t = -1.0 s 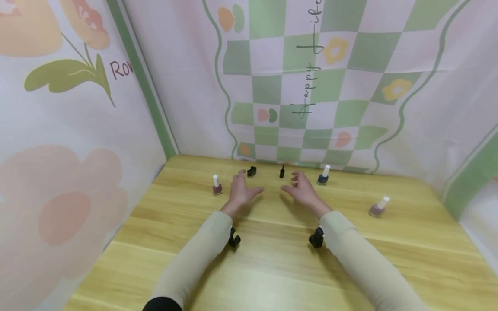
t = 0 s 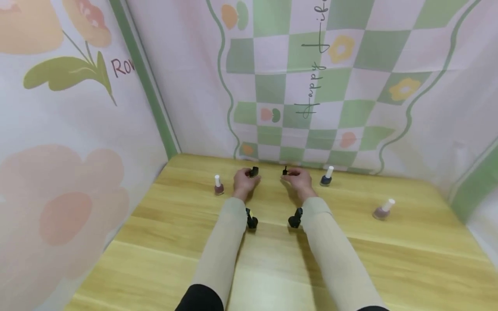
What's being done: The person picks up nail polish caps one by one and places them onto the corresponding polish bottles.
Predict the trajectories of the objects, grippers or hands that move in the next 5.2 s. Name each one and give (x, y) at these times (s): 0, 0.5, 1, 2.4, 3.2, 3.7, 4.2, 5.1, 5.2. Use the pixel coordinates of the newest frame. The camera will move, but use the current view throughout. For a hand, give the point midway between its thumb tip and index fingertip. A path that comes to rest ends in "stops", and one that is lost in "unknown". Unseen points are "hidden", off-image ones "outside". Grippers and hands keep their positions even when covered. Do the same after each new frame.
black nail polish bottle: (254, 172) (254, 171) (254, 172) (267, 180) (268, 187) (269, 189) (270, 192) stops
black nail polish cap with brush: (285, 172) (285, 171) (285, 172) (288, 178) (294, 180) (292, 182) (292, 185) (287, 188) (288, 188)
left hand: (265, 173) (267, 173) (266, 172) (279, 181) (281, 190) (282, 193) (285, 195) stops
right hand: (295, 173) (296, 172) (295, 172) (298, 180) (306, 181) (306, 180) (306, 181) (302, 185) (301, 186)

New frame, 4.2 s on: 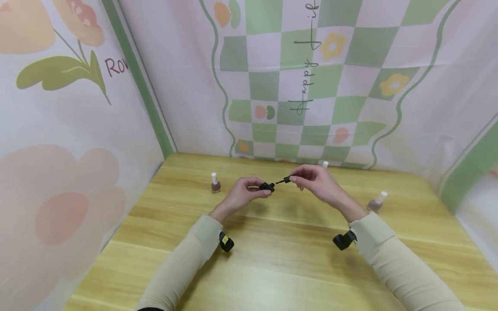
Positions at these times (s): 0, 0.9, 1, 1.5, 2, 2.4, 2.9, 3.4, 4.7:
black nail polish cap with brush: (287, 180) (283, 183) (283, 183) (280, 185) (280, 186) (278, 187) stops
right hand: (301, 177) (297, 180) (296, 181) (294, 182) (293, 183) (291, 184) (290, 185) (292, 184) (292, 190)

